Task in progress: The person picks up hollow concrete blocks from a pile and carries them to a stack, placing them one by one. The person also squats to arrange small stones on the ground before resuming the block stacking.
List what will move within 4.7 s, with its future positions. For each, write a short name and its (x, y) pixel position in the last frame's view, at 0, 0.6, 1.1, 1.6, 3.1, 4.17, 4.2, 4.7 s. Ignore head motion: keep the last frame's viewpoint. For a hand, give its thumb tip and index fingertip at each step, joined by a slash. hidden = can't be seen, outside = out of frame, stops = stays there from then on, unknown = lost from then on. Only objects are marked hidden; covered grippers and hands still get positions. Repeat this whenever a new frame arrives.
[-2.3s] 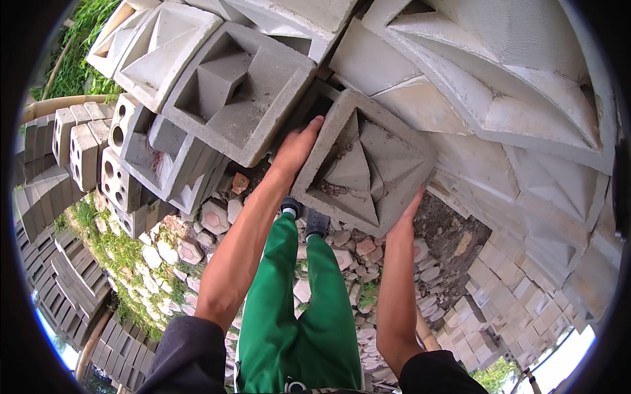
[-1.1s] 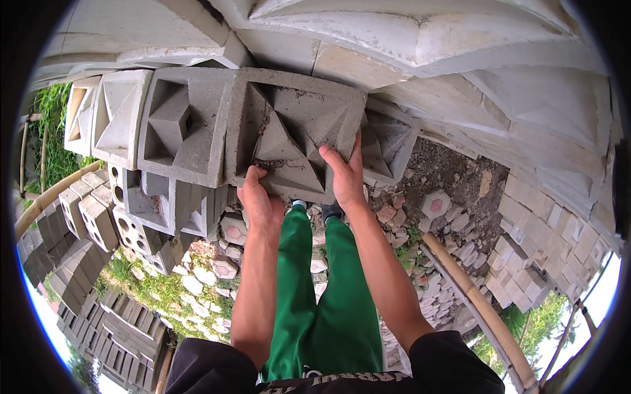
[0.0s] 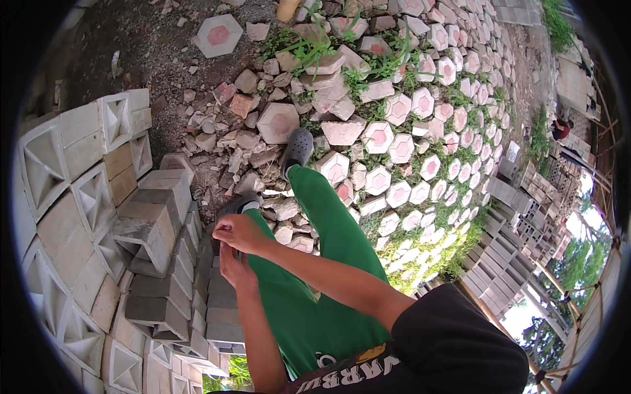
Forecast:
left hand: (223, 244)/(224, 236) (371, 150)/(363, 168) (486, 152)/(484, 147) (542, 119)/(534, 120) (564, 67)/(561, 63) (559, 21)/(557, 22) (559, 20)/(557, 20) (553, 10)/(551, 8)
right hand: (215, 235)/(218, 235) (411, 174)/(397, 177) (489, 165)/(479, 164) (540, 139)/(534, 139) (563, 76)/(561, 79) (563, 39)/(560, 39) (563, 37)/(560, 37) (554, 16)/(553, 16)

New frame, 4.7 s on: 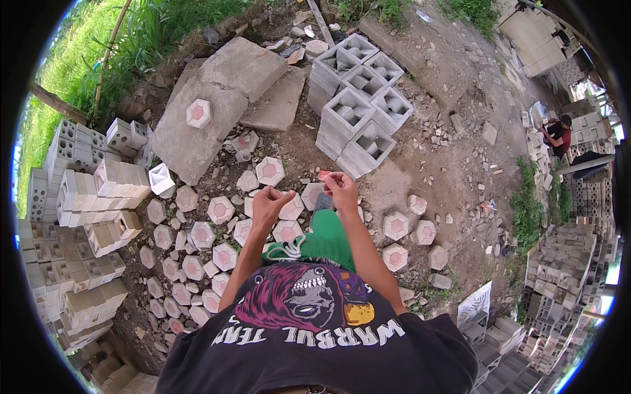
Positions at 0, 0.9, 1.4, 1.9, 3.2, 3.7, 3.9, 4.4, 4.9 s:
gray star-pattern concrete block with debris: (324, 79) (324, 79) (328, 81) (323, 81) (292, 70) (279, 86) (278, 117) (259, 203) (270, 287)
left hand: (293, 193)/(280, 203) (315, 56)/(303, 64) (330, 64)/(329, 62) (320, 64)/(322, 63) (293, 43)/(297, 49) (324, 59)/(310, 55) (324, 102)/(308, 101) (298, 212)/(292, 216) (280, 313)/(274, 306)
right hand: (329, 176)/(329, 178) (334, 84)/(331, 88) (327, 83)/(331, 96) (324, 84)/(333, 96) (313, 90)/(311, 86) (276, 118)/(284, 113) (266, 156)/(276, 152) (221, 245)/(233, 244) (224, 316)/(235, 316)

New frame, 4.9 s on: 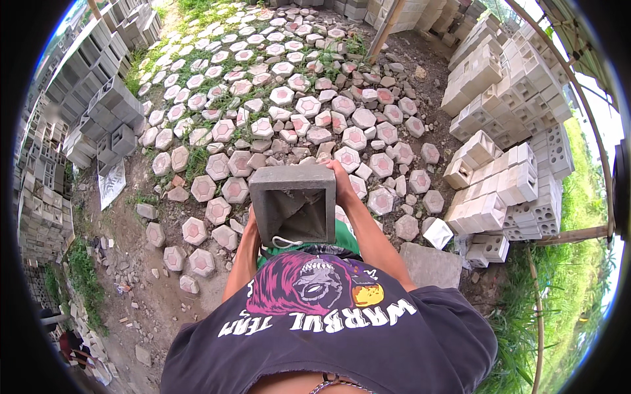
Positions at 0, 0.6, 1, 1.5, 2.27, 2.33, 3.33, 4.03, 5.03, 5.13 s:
gray star-pattern concrete block with debris: (293, 205) (276, 110) (291, 68) (293, 18) outside outside outside outside outside outside
left hand: (275, 185)/(285, 185) (249, 119)/(258, 123) (263, 74)/(271, 80) (273, 31)/(281, 39) (275, 3)/(281, 9) (277, 1)/(283, 6) outside outside outside outside
right hand: (330, 163)/(319, 167) (303, 80)/(295, 88) (323, 56)/(313, 63) (325, 12)/(314, 16) outside outside outside outside outside outside

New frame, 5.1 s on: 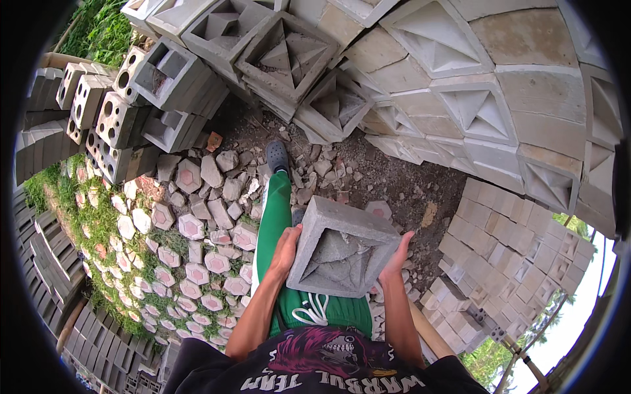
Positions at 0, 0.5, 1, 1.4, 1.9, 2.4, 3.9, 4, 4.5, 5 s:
gray star-pattern concrete block with debris: (344, 248) (342, 168) (345, 152) (345, 144) (345, 126) (345, 107) (335, 96) (336, 97) (349, 107) (349, 121)
left hand: (299, 228)/(305, 237) (305, 149)/(300, 163) (305, 132)/(296, 142) (282, 138)/(290, 142) (297, 134)/(312, 127) (298, 108)/(313, 103) (303, 106)/(314, 109) (304, 103)/(313, 107) (328, 107)/(335, 120) (328, 221)/(322, 219)
right hand: (411, 235)/(381, 223) (378, 150)/(379, 144) (383, 137)/(375, 141) (384, 126)/(374, 130) (390, 115)/(375, 118) (397, 104)/(385, 110) (341, 120)/(356, 124) (339, 121)/(356, 123) (342, 119)/(351, 123) (325, 225)/(323, 221)

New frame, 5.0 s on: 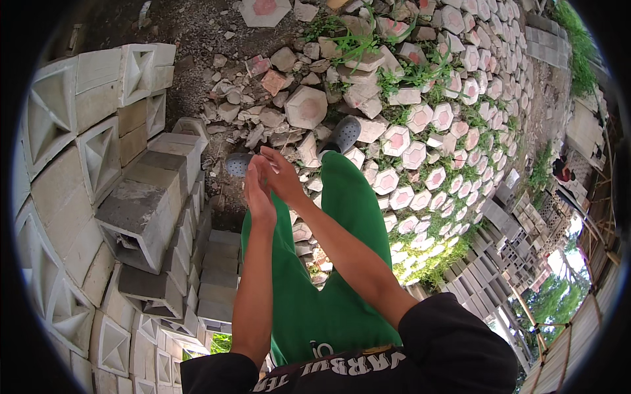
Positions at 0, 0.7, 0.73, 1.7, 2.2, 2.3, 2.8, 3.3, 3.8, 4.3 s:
left hand: (248, 167)/(258, 156) (461, 138)/(454, 131) (465, 140)/(459, 134) (534, 108)/(533, 101) (556, 97)/(556, 93) (557, 89)/(557, 86) (581, 93)/(581, 94) (584, 75)/(580, 74) (585, 60)/(580, 60) unknown
right hand: (259, 161)/(263, 149) (465, 148)/(458, 141) (469, 152)/(462, 145) (532, 157)/(525, 155) (552, 140)/(545, 136) (554, 135)/(547, 131) (571, 118)/(566, 113) (578, 96)/(574, 93) (580, 83)/(577, 80) (582, 71)/(580, 72)

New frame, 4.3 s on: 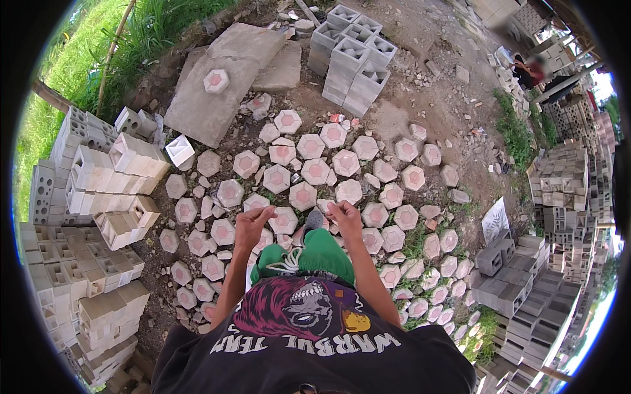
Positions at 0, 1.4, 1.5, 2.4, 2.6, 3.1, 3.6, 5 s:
light gray star-pattern concrete block: hidden (324, 64) (324, 64) (324, 64) (324, 64) (318, 66) (317, 64) (294, 60)
left hand: (269, 208)/(272, 212) (268, 42)/(262, 43) (270, 40)/(264, 41) (297, 11)/(295, 15) (309, 17)/(308, 21) (327, 32)/(324, 34) (326, 32)/(325, 32) (308, 22)/(310, 25)
right hand: (330, 204)/(331, 211) (289, 46)/(293, 50) (287, 43)/(292, 47) (326, 26)/(319, 29) (327, 35)/(323, 39) (332, 42)/(331, 56) (332, 44)/(334, 56) (323, 49)/(321, 47)

